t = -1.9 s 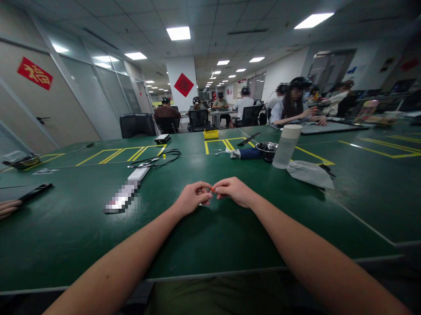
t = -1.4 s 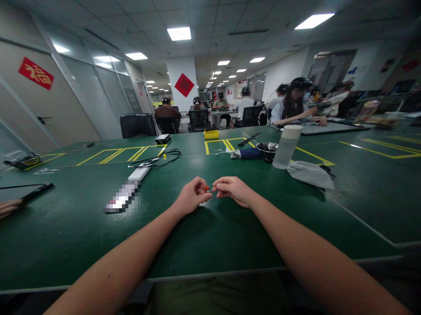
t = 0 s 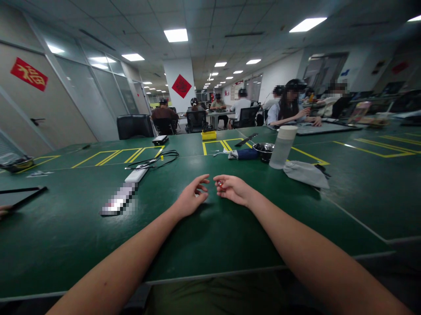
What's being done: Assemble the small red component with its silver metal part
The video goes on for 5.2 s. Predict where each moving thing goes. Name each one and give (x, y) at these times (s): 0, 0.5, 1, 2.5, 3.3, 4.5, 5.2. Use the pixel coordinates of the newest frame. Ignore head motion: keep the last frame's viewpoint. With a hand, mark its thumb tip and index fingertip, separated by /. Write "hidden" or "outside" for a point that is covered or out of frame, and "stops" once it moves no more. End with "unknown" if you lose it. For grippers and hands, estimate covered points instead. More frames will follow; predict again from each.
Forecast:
small red component: (220, 186) hidden hidden (208, 198) (205, 193) stops
left hand: (206, 195)/(209, 177) (202, 194)/(206, 181) (202, 194)/(206, 182) (207, 204)/(210, 202) (203, 198)/(209, 195) stops

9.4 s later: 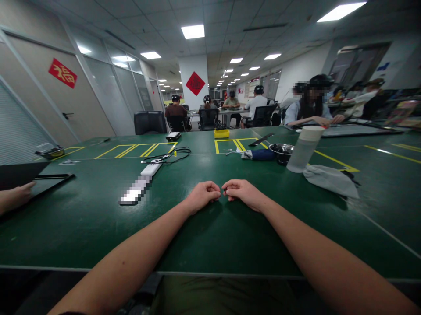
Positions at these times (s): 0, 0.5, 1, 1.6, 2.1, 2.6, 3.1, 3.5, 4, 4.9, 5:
left hand: (221, 195)/(221, 194) (220, 194)/(219, 191) (218, 191)/(218, 188) stops

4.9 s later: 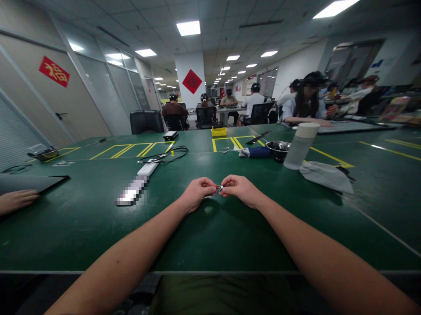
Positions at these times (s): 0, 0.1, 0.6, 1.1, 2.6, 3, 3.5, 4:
small red component: (216, 188) (218, 186) (217, 187) (219, 190) (222, 185) (269, 173) (278, 178) (286, 183)
left hand: (217, 190)/(215, 187) (217, 190)/(217, 185) (219, 190)/(218, 187) (221, 197)/(221, 188) (220, 197)/(226, 185) (215, 192)/(220, 175) (217, 195)/(221, 178) (217, 194)/(220, 179)
right hand: (222, 191)/(222, 186) (222, 191)/(223, 186) (222, 190)/(223, 186) (222, 192)/(220, 190) (223, 192)/(220, 186) (270, 165)/(271, 164) (295, 165)/(293, 167) (317, 164)/(297, 165)

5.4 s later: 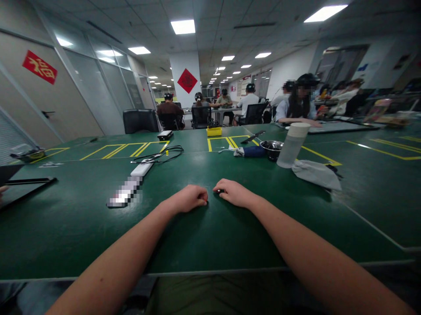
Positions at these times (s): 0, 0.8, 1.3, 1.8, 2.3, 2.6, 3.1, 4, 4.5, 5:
small red component: (207, 202) (211, 192) stops
left hand: (205, 204)/(206, 204) (211, 195)/(213, 191) (210, 191)/(211, 189) (210, 193)/(211, 191) (209, 193)/(212, 190) (210, 195)/(212, 191) (208, 192)/(210, 190) (210, 194)/(212, 191) stops

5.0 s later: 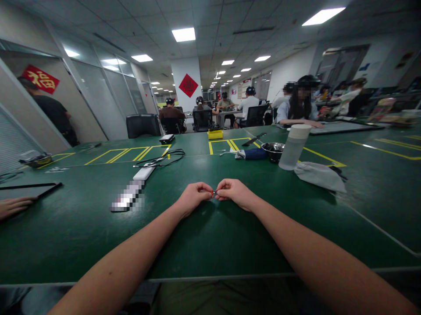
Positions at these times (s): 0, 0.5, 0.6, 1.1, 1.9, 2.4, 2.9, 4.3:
small red component: (214, 193) (214, 193) (214, 192) (214, 191) (232, 183) (288, 177) (291, 183) (216, 204)
small silver metal part: (216, 193) hidden hidden hidden (235, 183) hidden hidden (221, 206)
left hand: (213, 196)/(213, 193) (215, 198)/(215, 192) (215, 198)/(217, 191) (213, 197)/(218, 187) (211, 194)/(216, 182) (211, 195)/(217, 187) (210, 194)/(216, 186) (214, 207)/(217, 202)
right hand: (216, 194)/(218, 191) (217, 194)/(216, 190) (217, 193)/(215, 187) (219, 182)/(215, 189) (232, 177)/(231, 176) (295, 165)/(289, 168) (321, 167)/(303, 167) (226, 206)/(221, 207)

